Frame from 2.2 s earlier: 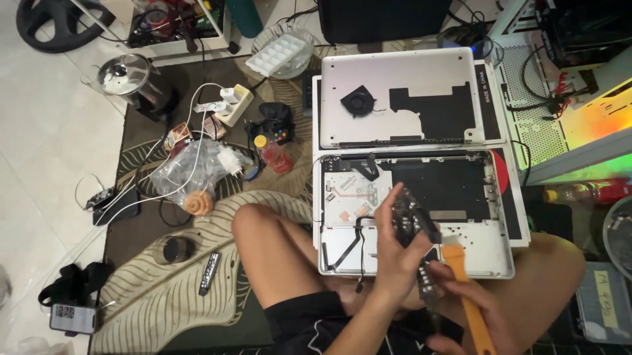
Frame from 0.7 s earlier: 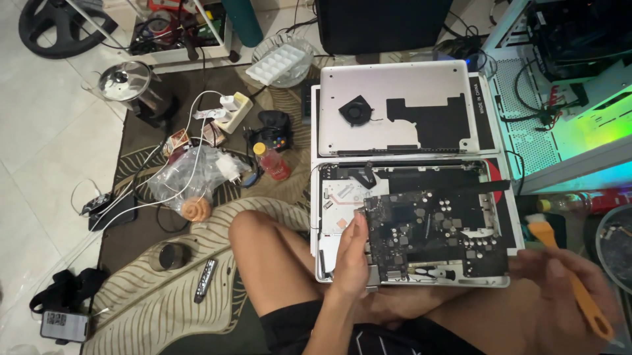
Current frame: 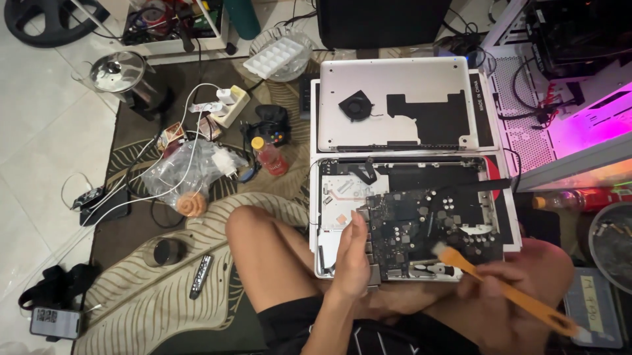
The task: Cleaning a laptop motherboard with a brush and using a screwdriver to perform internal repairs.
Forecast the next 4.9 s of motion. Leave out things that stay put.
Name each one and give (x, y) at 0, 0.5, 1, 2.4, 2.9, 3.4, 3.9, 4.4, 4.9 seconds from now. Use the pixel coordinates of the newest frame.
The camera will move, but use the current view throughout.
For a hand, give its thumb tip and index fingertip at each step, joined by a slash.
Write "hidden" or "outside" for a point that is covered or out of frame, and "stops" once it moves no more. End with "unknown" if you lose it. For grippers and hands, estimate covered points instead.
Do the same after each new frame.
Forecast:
orange-handled brush: (506, 289) (432, 276) (430, 294) (443, 308) (474, 283) (468, 263) (562, 230) (553, 223) (561, 226)
left hand: (353, 217)/(383, 204) (357, 224)/(390, 213) (357, 223)/(387, 209) (357, 222)/(388, 222) (356, 221)/(390, 214) (373, 232)/(386, 251) (362, 233)/(390, 217) (390, 244)/(391, 225) (392, 255)/(386, 236)
right hand: (488, 283)/(479, 272) (409, 278)/(407, 250) (415, 299)/(404, 280) (423, 308)/(413, 291) (449, 289)/(441, 264) (440, 255)/(431, 244) (530, 227)/(539, 213) (514, 223)/(546, 206) (519, 226)/(554, 206)

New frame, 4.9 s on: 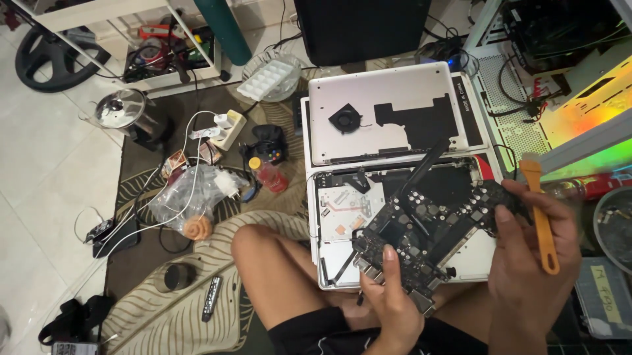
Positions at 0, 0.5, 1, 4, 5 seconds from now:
black laptop motherboard: (427, 231) (427, 233) (425, 228) (439, 208) (379, 204)
orange-handled brush: (540, 215) (536, 217) (526, 182) (524, 230) (356, 284)
left hand: (386, 259)/(380, 241) (387, 264)/(379, 243) (396, 275)/(384, 246) (393, 326)/(399, 336) (330, 198)/(348, 167)
right hand: (502, 219)/(531, 197) (498, 221)/(528, 201) (490, 194)/(509, 170) (494, 228)/(513, 224) (341, 289)/(344, 274)

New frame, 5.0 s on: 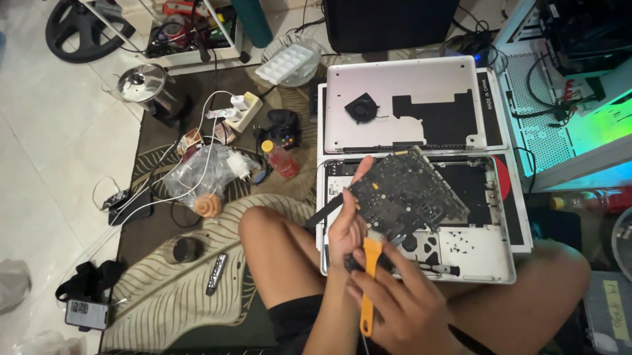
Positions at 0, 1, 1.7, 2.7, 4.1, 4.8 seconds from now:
black laptop motherboard: (400, 202) (414, 237) (412, 244) (413, 242) (424, 238) (426, 237)
orange-handled brush: (369, 281) (444, 269) (501, 265) (541, 273) (454, 310) (431, 330)
left hand: (349, 191)/(370, 160) (370, 218)/(413, 194) (373, 223)/(419, 203) (365, 217)/(405, 198) (379, 213)/(417, 191) (380, 212)/(417, 189)
right hand: (354, 285)/(358, 269) (417, 269)/(405, 252) (478, 257)/(474, 244) (521, 262)/(511, 252) (433, 307)/(426, 289) (412, 328)/(408, 320)

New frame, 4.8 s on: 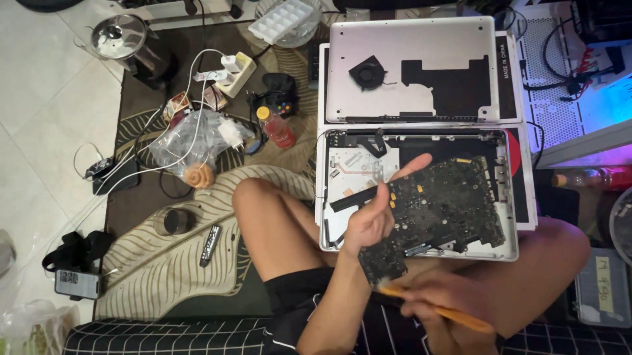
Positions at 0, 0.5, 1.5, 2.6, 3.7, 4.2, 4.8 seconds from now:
black laptop motherboard: (434, 213) (442, 218) (445, 225) (433, 221) (439, 224) (440, 222) (392, 211)
orange-handled brush: (434, 308) (428, 302) (495, 259) (563, 254) (537, 254) (475, 267) (417, 211)
left hand: (387, 186)/(428, 162) (398, 187)/(441, 166) (405, 197)/(452, 177) (366, 183)/(435, 170) (380, 187)/(444, 175) (379, 184)/(442, 173) (355, 167)/(387, 156)
right hand: (415, 305)/(412, 297) (407, 296)/(398, 287) (464, 252)/(466, 240) (541, 245)/(534, 240) (516, 242)/(506, 235) (449, 266)/(446, 251) (406, 240)/(404, 216)

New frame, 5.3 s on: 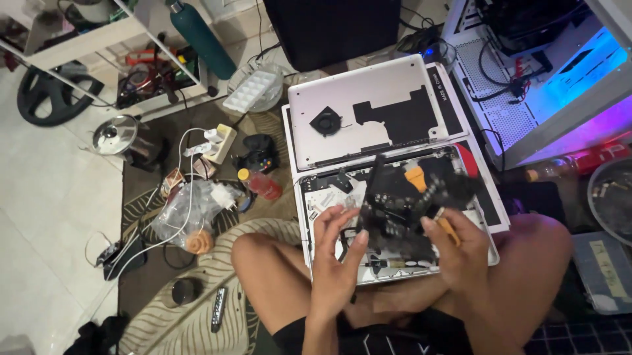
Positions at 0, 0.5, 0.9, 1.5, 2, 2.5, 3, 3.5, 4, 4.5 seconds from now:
orange-handled brush: (433, 204) (426, 207) (426, 207) hidden hidden (435, 216) (442, 222) (444, 222) (449, 223) (451, 223)
left hand: (364, 237)/(361, 214) (373, 234)/(385, 231) (371, 234)/(382, 235) (353, 224)/(366, 209) (343, 228)/(360, 219) (334, 230)/(353, 218) (336, 230)/(355, 227) (335, 230)/(354, 226) (335, 231)/(356, 224) (335, 230)/(356, 221)
right hand: (429, 228)/(426, 221) (426, 223)/(420, 212) (427, 223)/(420, 214) (414, 233)/(417, 218) (403, 242)/(406, 232) (451, 235)/(438, 222) (454, 251)/(470, 218) (457, 249)/(447, 237) (464, 250)/(453, 238) (465, 249)/(456, 243)

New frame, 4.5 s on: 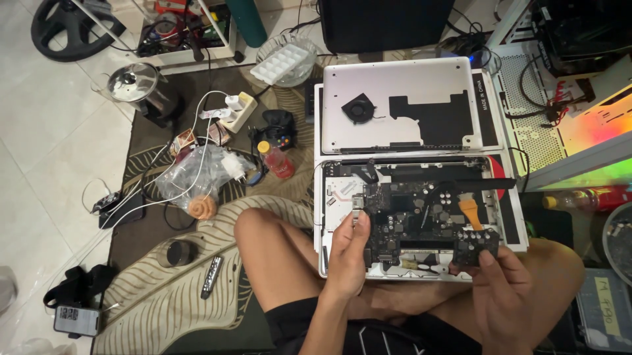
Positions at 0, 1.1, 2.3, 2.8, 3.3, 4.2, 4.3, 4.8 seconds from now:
black laptop motherboard: (430, 220) (447, 222) (442, 220) (443, 223) (440, 222) (432, 218) (432, 217) (443, 221)
orange-handled brush: (477, 230) (431, 258) (451, 254) (477, 247) (486, 248) (487, 259) (492, 254) (421, 263)
left hand: (363, 217)/(384, 211) (376, 220)/(395, 236) (372, 218)/(398, 220) (376, 220)/(399, 229) (369, 218)/(397, 220) (363, 216)/(388, 226) (363, 215)/(385, 229) (372, 218)/(396, 230)
right hand: (487, 258)/(478, 250) (416, 272)/(421, 254) (438, 259)/(443, 249) (466, 253)/(470, 240) (474, 254)/(474, 240) (476, 253)/(464, 252) (476, 252)/(473, 247) (406, 275)/(405, 257)

